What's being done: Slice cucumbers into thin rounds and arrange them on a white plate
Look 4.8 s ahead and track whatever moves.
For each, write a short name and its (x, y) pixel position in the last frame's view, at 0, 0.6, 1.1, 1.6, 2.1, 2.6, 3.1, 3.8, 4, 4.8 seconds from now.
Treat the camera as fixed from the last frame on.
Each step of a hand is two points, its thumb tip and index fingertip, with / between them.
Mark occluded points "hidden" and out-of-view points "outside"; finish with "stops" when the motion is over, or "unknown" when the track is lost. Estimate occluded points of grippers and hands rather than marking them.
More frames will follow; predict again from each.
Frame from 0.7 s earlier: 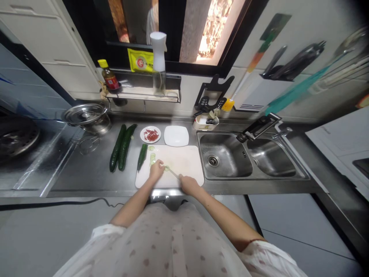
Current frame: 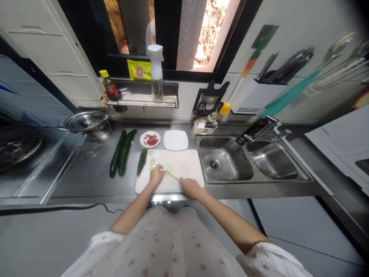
kitchen knife: (175, 178) (181, 178) (185, 167) (185, 167) (185, 167) stops
thin cucumber slice: (166, 173) (167, 172) (168, 172) (167, 173) (152, 172) (153, 170) (152, 172) (152, 172) (152, 172) hidden
thin cucumber slice: (151, 153) (151, 153) (151, 153) (151, 153) (151, 153) (151, 153) (153, 153) (155, 153) (156, 152) (165, 171)
left hand: (162, 172)/(163, 169) (164, 173)/(165, 170) (165, 173)/(166, 172) (164, 173)/(165, 173) (149, 172)/(150, 172) (150, 172)/(152, 172) (151, 153)/(152, 151) (151, 152)/(153, 149) (156, 153)/(157, 152) (164, 168)/(167, 167)
right hand: (185, 185)/(182, 183) (188, 187)/(187, 185) (187, 173)/(186, 173) stops

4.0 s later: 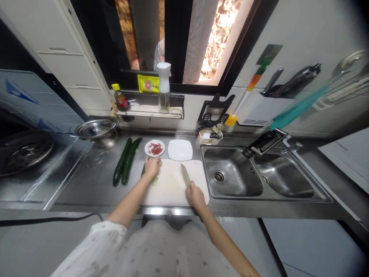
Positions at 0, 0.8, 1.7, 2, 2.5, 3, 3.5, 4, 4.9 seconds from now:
kitchen knife: (186, 177) (185, 178) (179, 192) (178, 192) (177, 191) stops
thin cucumber slice: (160, 162) (168, 182) stops
left hand: (159, 163)/(161, 162) (167, 178)/(170, 178) (164, 179)/(165, 179) stops
right hand: (190, 188)/(189, 186) (189, 188)/(189, 185) (188, 200)/(186, 198) (187, 201)/(185, 199) (186, 201)/(183, 198) (184, 198)/(182, 196) stops

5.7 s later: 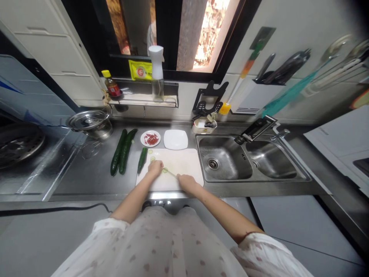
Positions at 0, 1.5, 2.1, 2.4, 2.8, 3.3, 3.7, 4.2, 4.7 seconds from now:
kitchen knife: (174, 175) (186, 163) (183, 164) stops
thin cucumber slice: (164, 170) (166, 169) (166, 173) (155, 174) (152, 173) stops
left hand: (161, 167)/(162, 167) (164, 169)/(163, 169) (166, 173)/(164, 174) (156, 173)/(154, 175) (150, 173)/(149, 174) (148, 173)/(149, 174) (149, 165)/(150, 164) (151, 150)/(151, 149) (150, 150)/(151, 147)
right hand: (181, 180)/(179, 179) (188, 171)/(188, 168) (186, 172)/(186, 169) stops

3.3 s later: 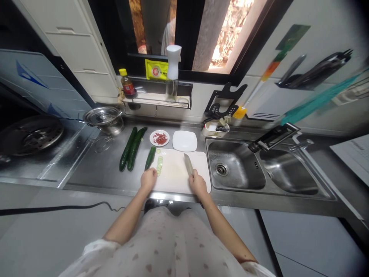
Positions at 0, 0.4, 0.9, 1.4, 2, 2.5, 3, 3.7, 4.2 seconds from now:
kitchen knife: (189, 167) (189, 168) (189, 168) (189, 167) (189, 168) (189, 168) (188, 168) (186, 175) (184, 181)
thin cucumber slice: (159, 152) (159, 152) (159, 151) (160, 150) (173, 163) (175, 172) stops
left hand: (155, 172)/(155, 174) (157, 164)/(157, 164) (159, 150)/(159, 149) (159, 150)/(159, 147) (173, 163)/(171, 163) (174, 172)/(173, 172) (172, 172)/(173, 170) (170, 169)/(172, 170) (170, 168)/(171, 170)
right hand: (192, 176)/(192, 174) (192, 177)/(192, 174) (192, 177)/(192, 175) (192, 177)/(192, 175) (192, 177)/(192, 175) (192, 177)/(191, 175) (192, 177)/(191, 174) (193, 183)/(191, 182) (192, 189)/(190, 187)

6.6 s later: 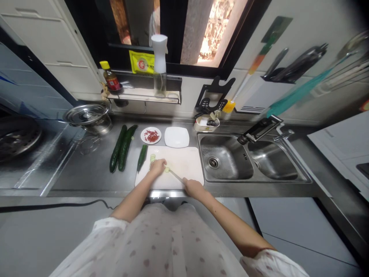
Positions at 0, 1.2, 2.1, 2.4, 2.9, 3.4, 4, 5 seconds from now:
kitchen knife: (178, 176) (178, 178) (176, 175) (177, 176) (180, 180) (182, 181) (182, 181) (192, 166)
thin cucumber slice: (167, 169) (167, 170) (167, 169) (167, 169) (167, 169) (168, 170) (155, 173) (151, 175)
left hand: (163, 165)/(165, 164) (163, 165)/(165, 164) (163, 165)/(165, 164) (163, 165)/(165, 164) (163, 165)/(165, 164) (164, 169)/(165, 168) (153, 173)/(153, 172) (146, 175)/(148, 175)
right hand: (187, 185)/(184, 183) (187, 187)/(185, 184) (184, 182)/(181, 181) (185, 183)/(182, 182) (188, 187)/(185, 185) (188, 188)/(186, 185) (188, 188)/(186, 186) (194, 168)/(193, 166)

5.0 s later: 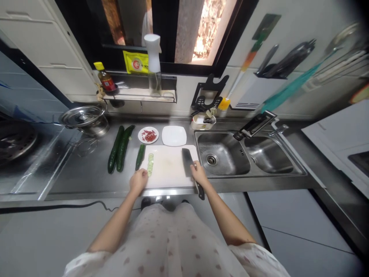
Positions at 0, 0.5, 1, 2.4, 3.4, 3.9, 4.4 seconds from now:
white square plate: (174, 135) (174, 135) (174, 135) (175, 136) (170, 157) (170, 162) (171, 163)
right hand: (193, 166)/(191, 163) (195, 163)/(195, 161) (194, 164)/(196, 162) (186, 142)/(188, 142) (184, 164)/(185, 165) (183, 170)/(184, 172) (183, 171)/(185, 173)

